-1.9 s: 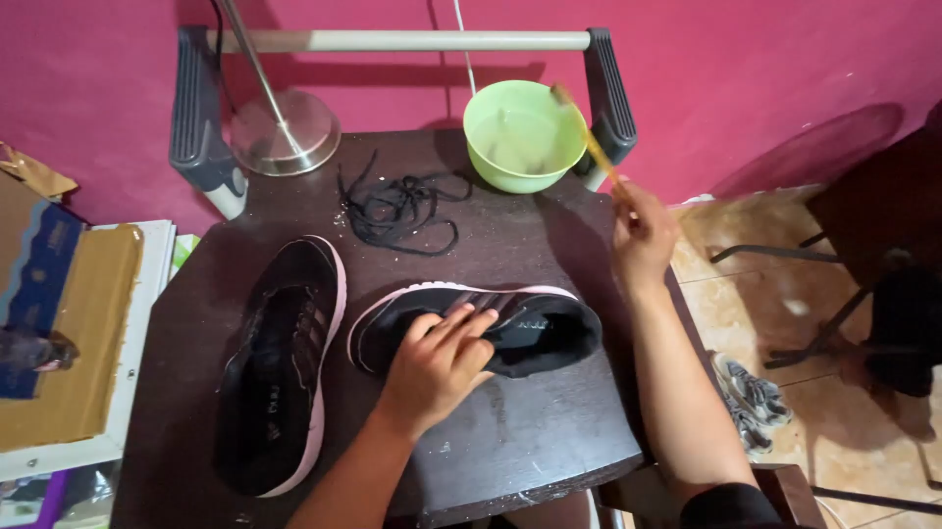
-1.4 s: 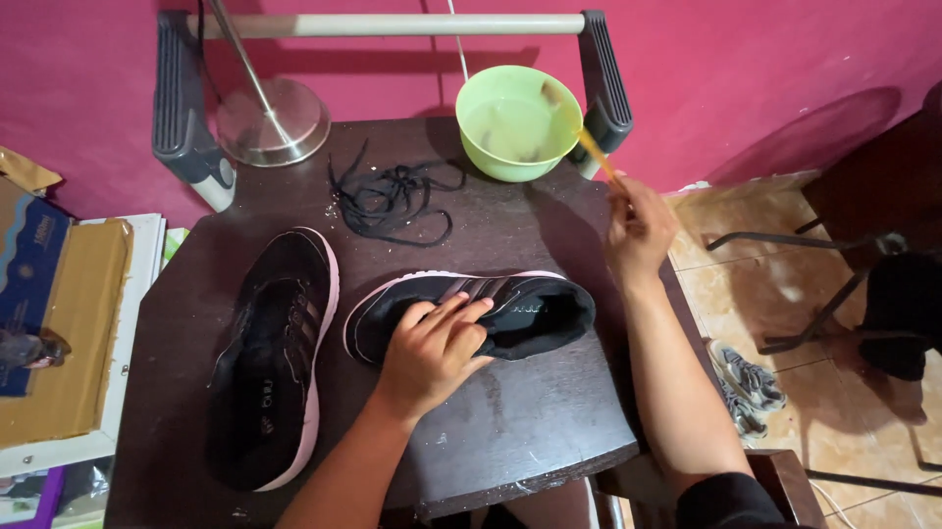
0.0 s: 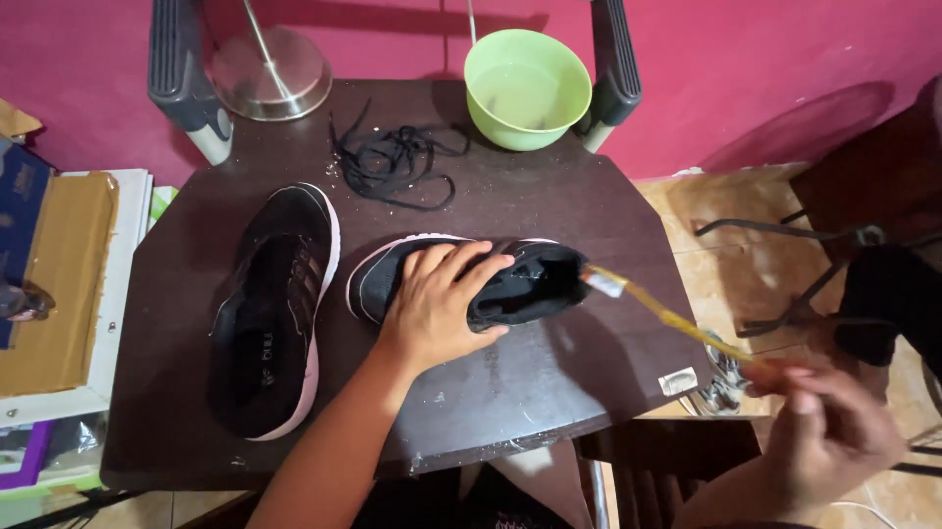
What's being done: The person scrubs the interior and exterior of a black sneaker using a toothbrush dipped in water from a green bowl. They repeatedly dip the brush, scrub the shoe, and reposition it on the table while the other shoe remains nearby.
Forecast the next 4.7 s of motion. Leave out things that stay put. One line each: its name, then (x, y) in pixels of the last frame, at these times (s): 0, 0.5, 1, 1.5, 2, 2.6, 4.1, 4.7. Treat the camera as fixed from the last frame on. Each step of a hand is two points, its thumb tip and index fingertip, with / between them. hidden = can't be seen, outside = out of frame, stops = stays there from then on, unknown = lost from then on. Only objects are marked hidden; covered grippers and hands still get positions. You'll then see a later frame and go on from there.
black sneaker with white sole: (471, 281) (473, 288) (471, 290) (469, 293) (468, 299) (467, 297) (469, 294) (462, 297)
yellow toothbrush: (680, 322) (571, 328) (580, 322) (565, 308) (542, 312) (560, 310) (579, 323) (584, 328)
left hand: (500, 331)/(508, 258) (491, 332)/(499, 287) (497, 334)/(498, 290) (506, 330)/(499, 295) (509, 338)/(505, 302) (506, 324)/(508, 299) (492, 310)/(502, 301) (489, 302)/(500, 301)
right hand: (798, 382)/(789, 372) (639, 343)/(624, 328) (669, 336)/(643, 319) (645, 311)/(620, 297) (611, 314)/(582, 309) (654, 317)/(633, 302) (622, 344)/(627, 327) (680, 356)/(660, 334)

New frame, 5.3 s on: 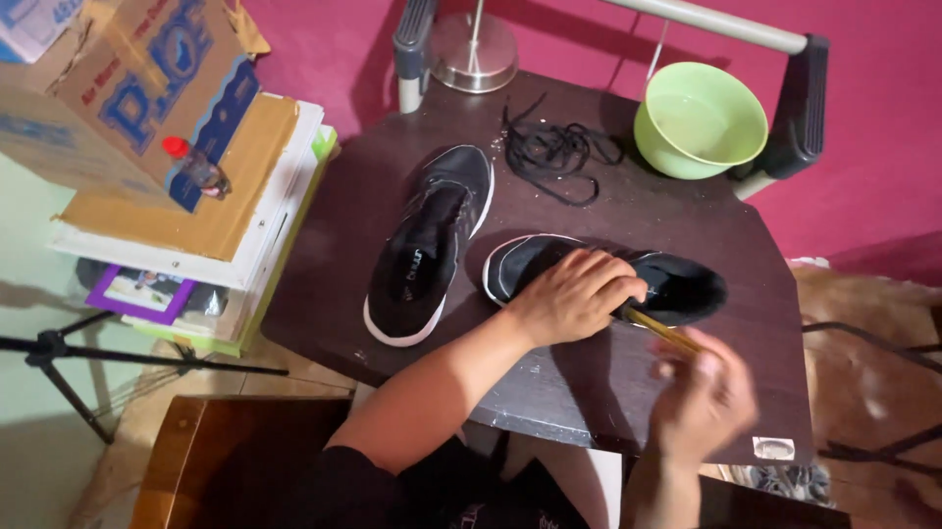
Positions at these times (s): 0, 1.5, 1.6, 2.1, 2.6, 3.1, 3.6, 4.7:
yellow toothbrush: (658, 328) (646, 320) (691, 335) (688, 328) (671, 324) (662, 316) (660, 321) (702, 350)
left hand: (614, 290)/(638, 294) (608, 297)/(630, 284) (619, 300)/(634, 286) (639, 307)/(639, 280) (634, 334)/(632, 292) (644, 322)/(655, 269) stops
right hand: (708, 351)/(692, 332) (688, 338)/(673, 328) (807, 388)/(779, 367) (768, 361)/(733, 343) (754, 360)/(717, 341) (687, 329)/(697, 337) (690, 339)/(704, 338) (765, 380)/(775, 388)

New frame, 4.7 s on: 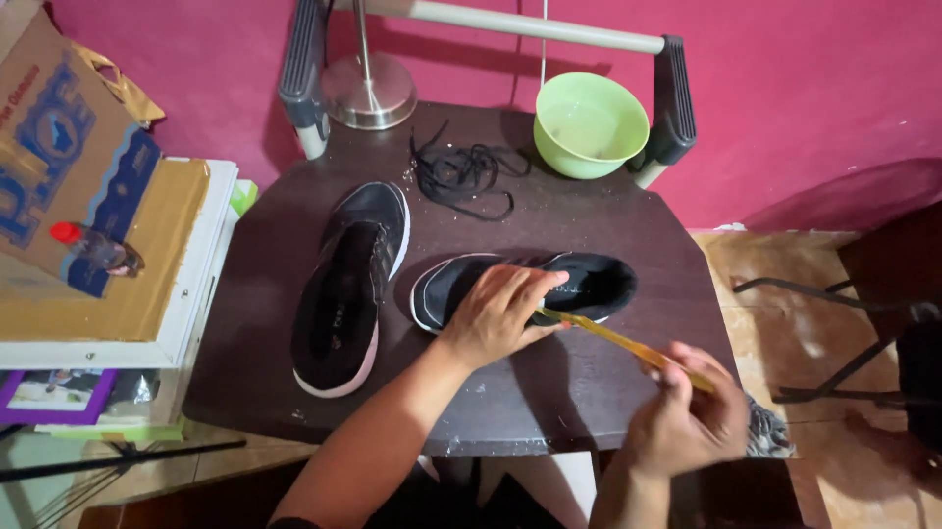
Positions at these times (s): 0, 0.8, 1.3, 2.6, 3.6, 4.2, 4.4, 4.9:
black sneaker with white sole: (523, 292) (517, 284) (516, 280) (555, 292) (559, 304) (562, 299) stops
yellow toothbrush: (621, 341) (719, 327) (648, 313) (627, 316) (647, 354) (621, 359) (620, 359) (684, 336)
left hand: (568, 323)/(563, 275) (557, 303)/(548, 248) (538, 288)/(529, 280) (515, 339)/(544, 262) (531, 340)/(548, 268) (535, 341)/(544, 265) stops
right hand: (678, 358)/(689, 364) (813, 376)/(812, 383) (647, 387)/(641, 349) (653, 322)/(645, 311) (675, 372)/(680, 367) (639, 381)/(647, 370) (641, 378)/(644, 366) (730, 370)/(738, 377)

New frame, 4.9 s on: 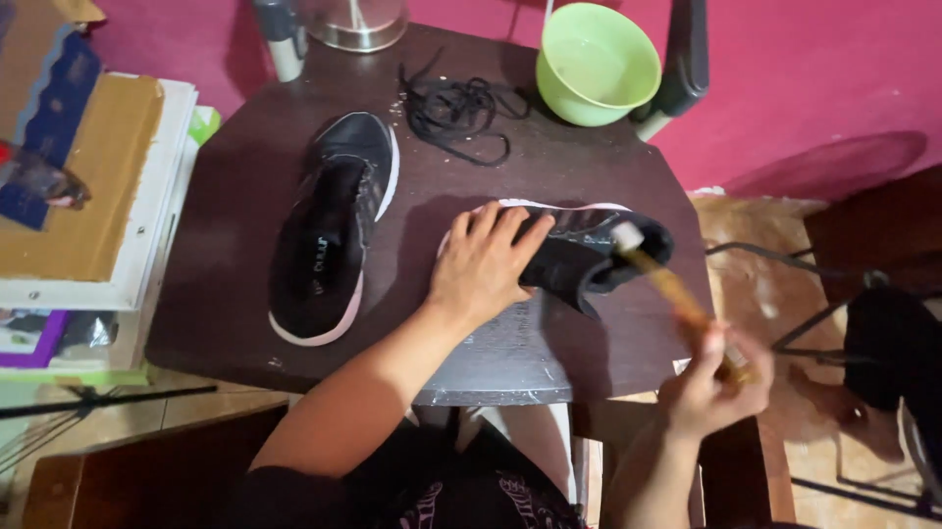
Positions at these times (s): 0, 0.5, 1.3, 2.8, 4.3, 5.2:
yellow toothbrush: (677, 295) (679, 272) (693, 279) (651, 332) (707, 275) (692, 263)
right hand: (720, 330)/(726, 337) (722, 280)/(718, 289) (711, 273)/(717, 289) (658, 361)/(675, 377) (714, 287)/(720, 287) (701, 266)/(700, 282)

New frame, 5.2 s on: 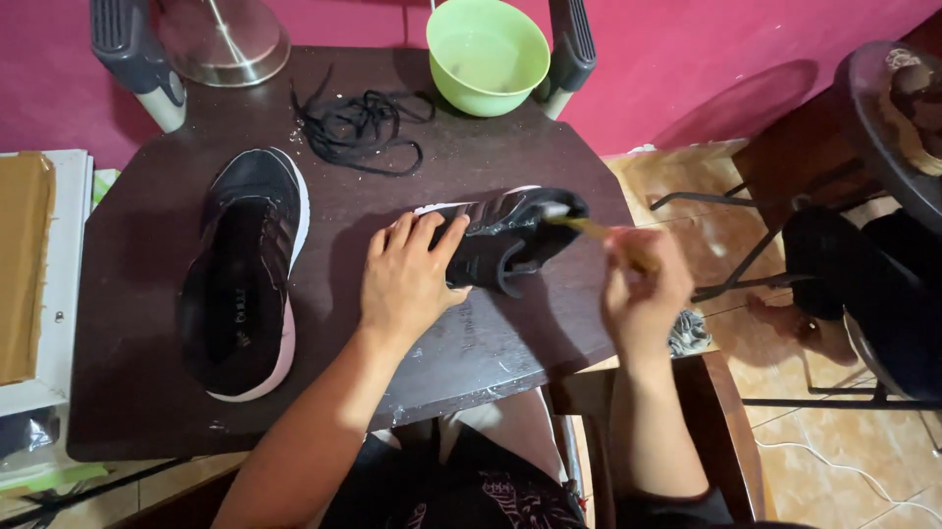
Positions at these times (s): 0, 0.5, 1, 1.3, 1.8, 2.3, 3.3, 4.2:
black sneaker with white sole: (477, 242) (481, 245) (484, 249) (490, 258) (504, 270) (499, 266) (507, 274) (506, 276)
yellow toothbrush: (602, 235) (566, 251) (553, 284) (559, 276) (537, 286) (545, 290) (555, 294) (542, 300)
left hand: (459, 279)/(463, 223) (462, 282)/(466, 222) (459, 288)/(469, 224) (444, 311)/(481, 237) (412, 303)/(437, 250) (420, 307)/(434, 260) (433, 308)/(442, 270) (427, 296)/(445, 263)
right hand: (611, 236)/(614, 251) (581, 263)/(589, 286) (556, 292)/(565, 289) (571, 281)/(577, 274) (563, 290)/(565, 280) (569, 298)/(563, 285) (580, 297)/(563, 285) (567, 307)/(550, 294)

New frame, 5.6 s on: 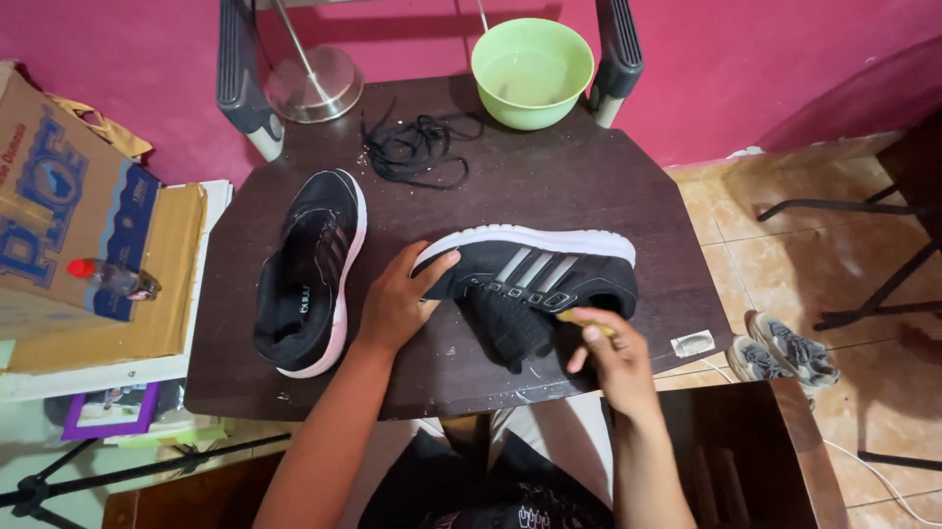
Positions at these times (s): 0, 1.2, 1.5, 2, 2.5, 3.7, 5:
black sneaker with white sole: (525, 284) (526, 281) (527, 282) (527, 280) (526, 283) (527, 281) (499, 262)
left hand: (442, 280)/(458, 256) (449, 283)/(463, 258) (448, 284)/(463, 257) (447, 285)/(461, 258) (451, 290)/(464, 259) (451, 294)/(462, 259) (423, 282)/(427, 245)
right hand: (590, 329)/(575, 311) (586, 313)/(574, 298) (585, 311)/(574, 303) (575, 321)/(565, 314) (574, 319)/(570, 314) (579, 322)/(573, 316) (632, 371)/(608, 387)

